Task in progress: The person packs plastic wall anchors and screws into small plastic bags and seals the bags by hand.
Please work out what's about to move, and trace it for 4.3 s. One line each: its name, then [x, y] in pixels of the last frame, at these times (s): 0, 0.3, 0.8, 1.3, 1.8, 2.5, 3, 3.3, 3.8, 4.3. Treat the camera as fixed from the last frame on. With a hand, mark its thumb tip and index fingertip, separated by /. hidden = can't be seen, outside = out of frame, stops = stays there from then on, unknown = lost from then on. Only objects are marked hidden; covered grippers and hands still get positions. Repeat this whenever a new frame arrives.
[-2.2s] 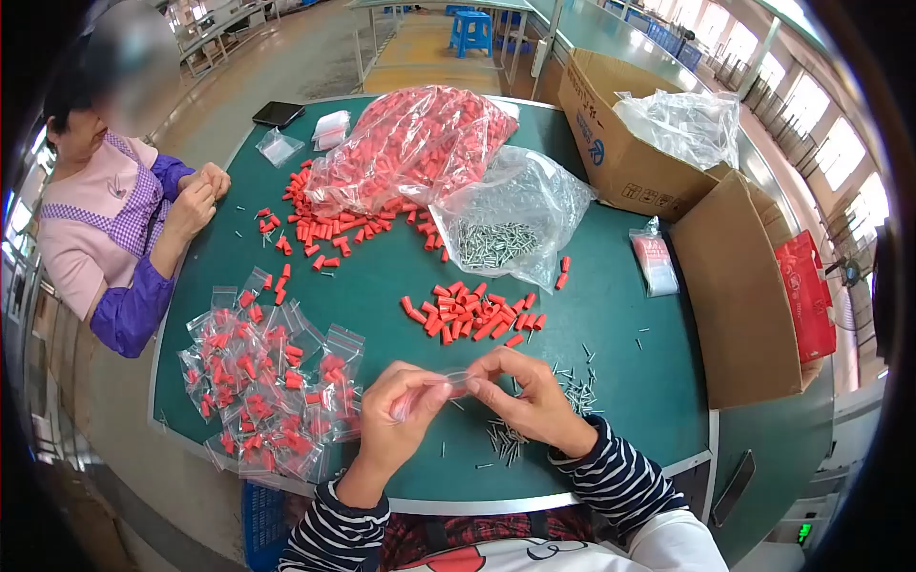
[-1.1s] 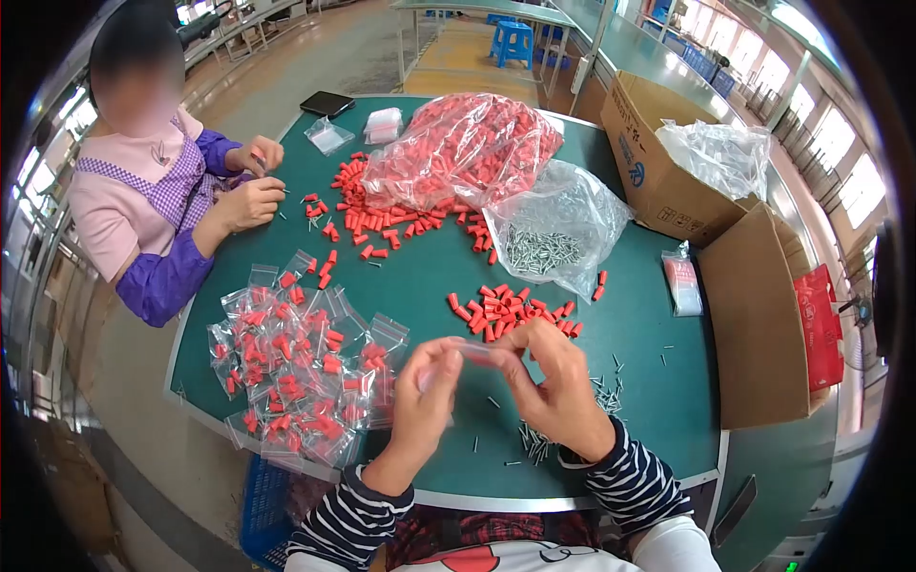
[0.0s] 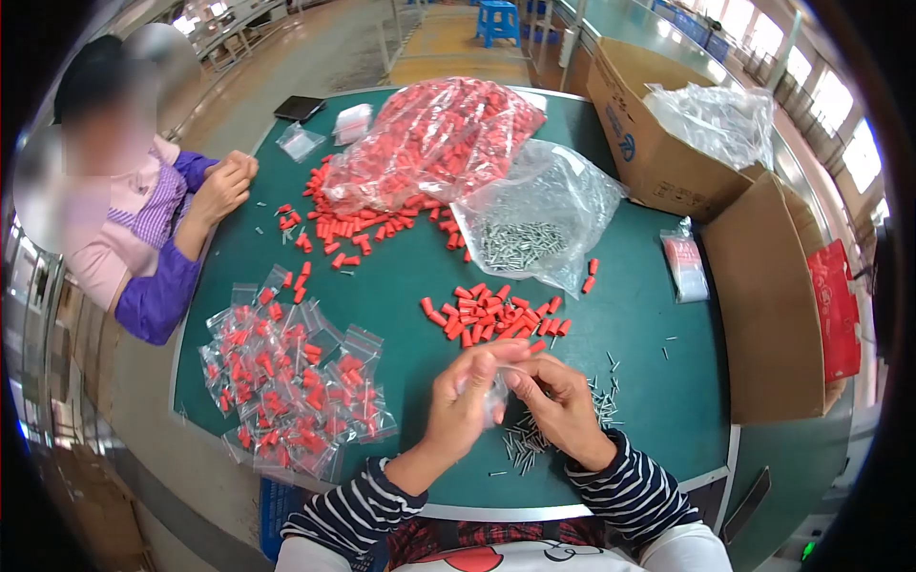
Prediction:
stack of small empty zip bags: [472, 389] [472, 379] [464, 393] [476, 407] [456, 387] [470, 398] [467, 400] [469, 400] [481, 411] [488, 405]
small clear zip bag: [499, 386] [519, 375] [525, 382] [517, 383] [511, 376] [510, 381] [504, 388] [504, 388] [513, 398] [520, 395]
left hand: [485, 352]/[514, 346] [509, 368]/[514, 355] [508, 384]/[503, 374] [508, 394]/[506, 388] [487, 379]/[484, 377] [514, 416]/[513, 349] [511, 405]/[512, 362] [514, 406]/[511, 363] [522, 416]/[523, 375] [525, 420]/[525, 374]
right hand: [507, 377]/[509, 376] [524, 384]/[530, 383] [539, 374]/[543, 367] [526, 396]/[527, 388] [523, 392]/[530, 384] [534, 403]/[520, 390] [546, 397]/[542, 380] [586, 384]/[585, 373] [575, 384]/[575, 377] [553, 403]/[556, 391]

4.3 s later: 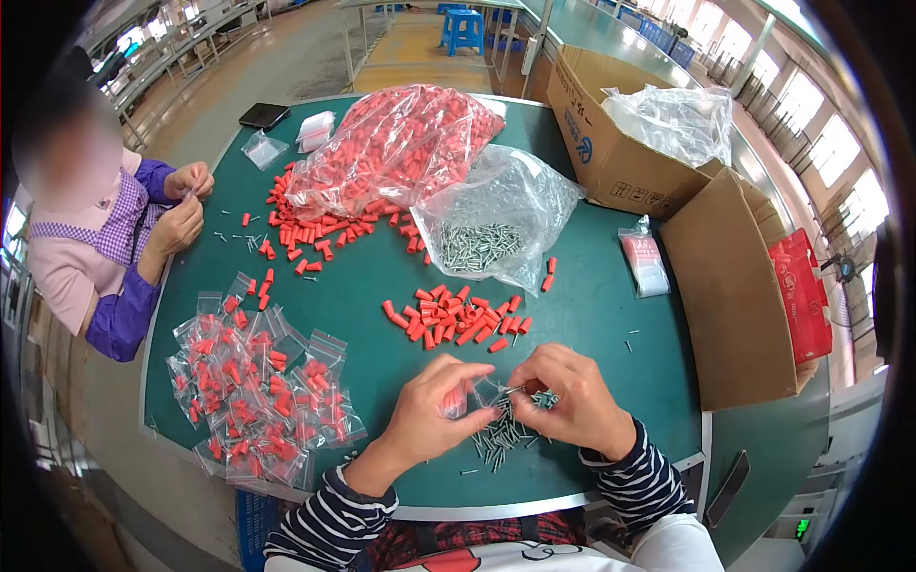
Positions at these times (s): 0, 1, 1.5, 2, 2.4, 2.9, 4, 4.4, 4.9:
stack of small empty zip bags: [454, 403] [437, 387] [442, 388] [436, 384] [431, 388] [425, 392] [437, 397] [443, 395] [433, 387]
small clear zip bag: [485, 392] [466, 378] [468, 380] [465, 379] [475, 381] [481, 379] hidden hidden hidden
small clear zip bag: hidden hidden hidden hidden hidden hidden hidden [457, 391] [489, 385]
red plastic wall anchors: [498, 346] [483, 335] [489, 348] [458, 380] hidden hidden hidden hidden hidden
left hand: [492, 416]/[489, 370] [475, 398]/[468, 355] [481, 399]/[470, 356] [481, 395]/[461, 364] [482, 391]/[468, 375] [467, 382]/[461, 375] [427, 353]/[467, 335] [437, 353]/[471, 346] [476, 375]/[476, 364]
right hand: [518, 397]/[520, 384] [491, 345]/[486, 330] [514, 365]/[491, 347] [505, 393]/[490, 357] [492, 378]/[490, 360] [498, 379]/[499, 371] [455, 388]/[460, 366] [465, 376]/[465, 366] [496, 374]/[495, 364]

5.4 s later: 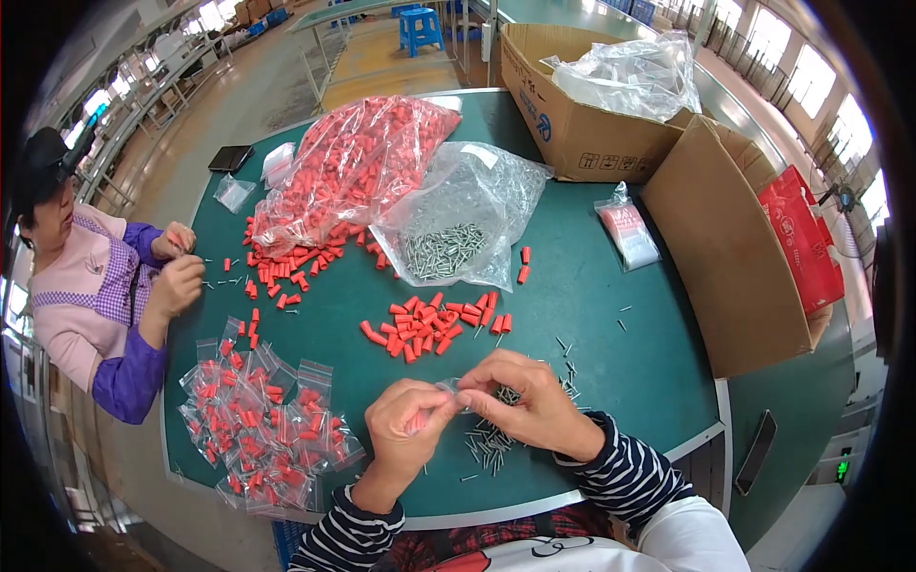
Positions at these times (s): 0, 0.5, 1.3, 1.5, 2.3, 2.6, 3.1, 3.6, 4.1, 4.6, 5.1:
stack of small empty zip bags: [418, 419] [417, 410] [421, 417] [422, 420] [407, 407] [414, 407] [431, 411] [435, 411] [433, 418] [434, 411] [432, 406]
small clear zip bag: [451, 389] [452, 395] [460, 399] [460, 403] [441, 397] [446, 398] [463, 401] [464, 404] [466, 409] [465, 401] [462, 397]
red plastic wall anchors: [502, 323] [502, 323] [502, 323] [502, 323] [502, 323] [502, 323] [502, 323] [499, 327] [520, 344] [511, 369] [464, 398]
left hand: [457, 399]/[443, 398] [445, 391]/[444, 395] [472, 424]/[456, 366] [475, 427]/[462, 377] [456, 407]/[435, 378] [460, 409]/[440, 379] [473, 417]/[457, 382] [478, 417]/[461, 382] [477, 423]/[466, 389] [478, 417]/[461, 381] [480, 412]/[452, 382]
right hand: [467, 399]/[466, 389] [469, 401]/[470, 395] [482, 419]/[464, 410] [484, 426]/[468, 417] [503, 406]/[496, 397] [495, 416]/[496, 406] [493, 399]/[497, 387] [511, 343]/[499, 325] [517, 354]/[506, 347] [510, 384]/[504, 369] [498, 396]/[485, 373]

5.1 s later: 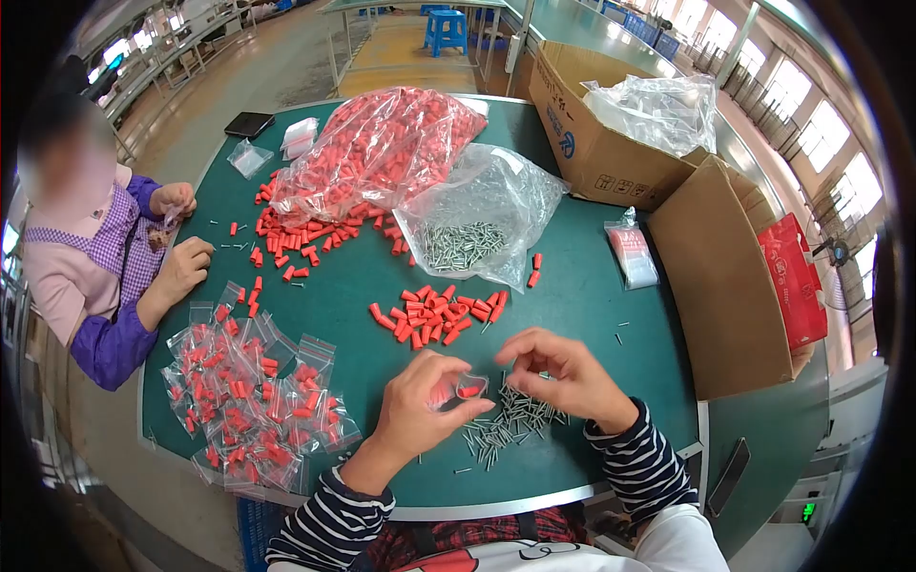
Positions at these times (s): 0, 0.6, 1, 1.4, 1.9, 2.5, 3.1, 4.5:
stack of small empty zip bags: [439, 393] [429, 394] [423, 396] [425, 402] [437, 411] [430, 392] hidden [426, 409]
small clear zip bag: [469, 388] [478, 381] [474, 381] [374, 341] hidden hidden hidden hidden
small clear zip bag: hidden hidden hidden hidden hidden [455, 390] [473, 376] [463, 383]
left hand: [485, 404]/[462, 371] [467, 383]/[463, 377] [468, 381]/[462, 377] [423, 351]/[439, 359] [435, 372]/[468, 340] [436, 358]/[463, 343] [440, 356]/[459, 338] [469, 396]/[461, 388]
right hand: [507, 389]/[497, 365] [491, 381]/[487, 376] [485, 386]/[486, 382] [412, 356]/[406, 346] [446, 392]/[451, 377] [465, 369]/[471, 352] [486, 360]/[485, 353] [478, 392]/[480, 387]

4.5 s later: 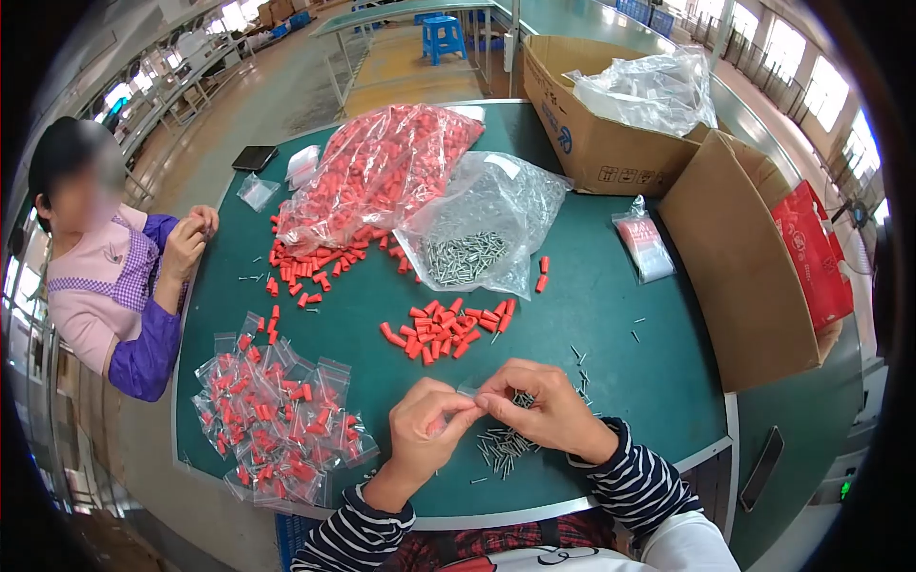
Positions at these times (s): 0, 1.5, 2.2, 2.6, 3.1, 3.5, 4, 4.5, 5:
stack of small empty zip bags: [435, 423] [456, 431] [451, 424] [453, 425] [456, 417] [454, 412] [448, 409] stops
small clear zip bag: [469, 396] [489, 424] [484, 417] [487, 419] [486, 409] [485, 404] [478, 401] stops
red plastic wall anchors: hidden hidden [503, 321] [503, 321] [503, 321] [503, 321] [504, 326] [500, 386] [468, 397]
left hand: [478, 408]/[468, 401] [496, 451]/[501, 397] [497, 439]/[488, 396] [500, 440]/[491, 399] [499, 429]/[484, 385] [497, 424]/[482, 383] [493, 418]/[478, 376] [495, 417]/[478, 375] [498, 415]/[472, 379]
right hand: [483, 404]/[486, 398] [510, 447]/[493, 439] [582, 378]/[559, 367] [564, 377]/[560, 369] [526, 396]/[527, 385] [511, 383]/[507, 371] [512, 338]/[498, 321] [510, 394]/[497, 380] [509, 400]/[499, 380]

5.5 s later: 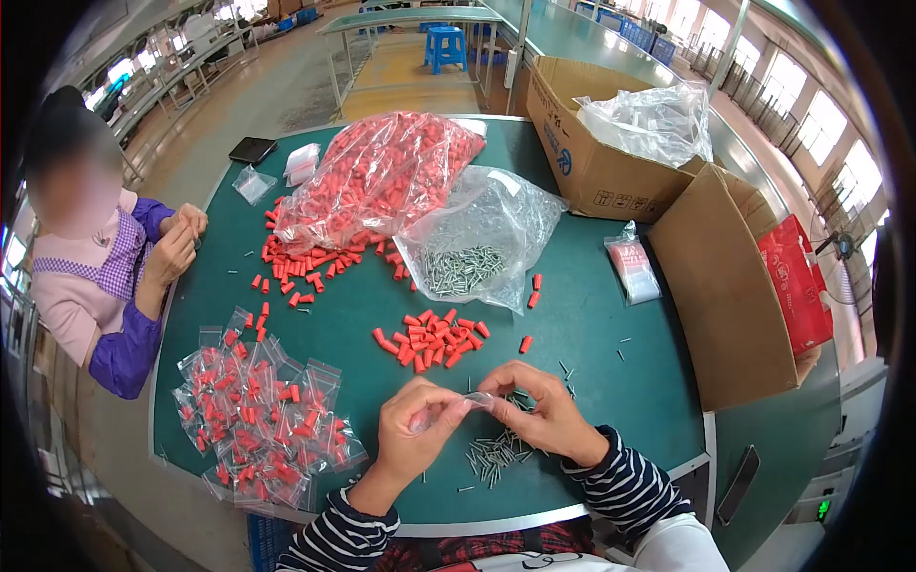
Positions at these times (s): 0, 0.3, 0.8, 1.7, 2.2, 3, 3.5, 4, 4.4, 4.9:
small clear zip bag: [477, 402] [480, 398] [478, 405] [478, 410] [435, 383] hidden hidden hidden hidden hidden
small clear zip bag: hidden hidden hidden hidden hidden [476, 413] [480, 416] [466, 398] stops
left hand: [467, 407]/[461, 400] [461, 404]/[463, 396] [463, 408]/[465, 402] [467, 412]/[463, 406] [429, 390]/[440, 373] [462, 399]/[467, 385] [463, 397]/[462, 394] [466, 411]/[452, 408] [466, 411]/[461, 405] [453, 400]/[450, 402]
right hand: [487, 403]/[484, 394] [491, 399]/[490, 390] [494, 399]/[492, 394] [493, 400]/[495, 400] [444, 412]/[439, 381] [476, 394]/[479, 391] [482, 394]/[482, 388] [481, 406]/[478, 397] [483, 413]/[487, 405] [489, 413]/[478, 404]

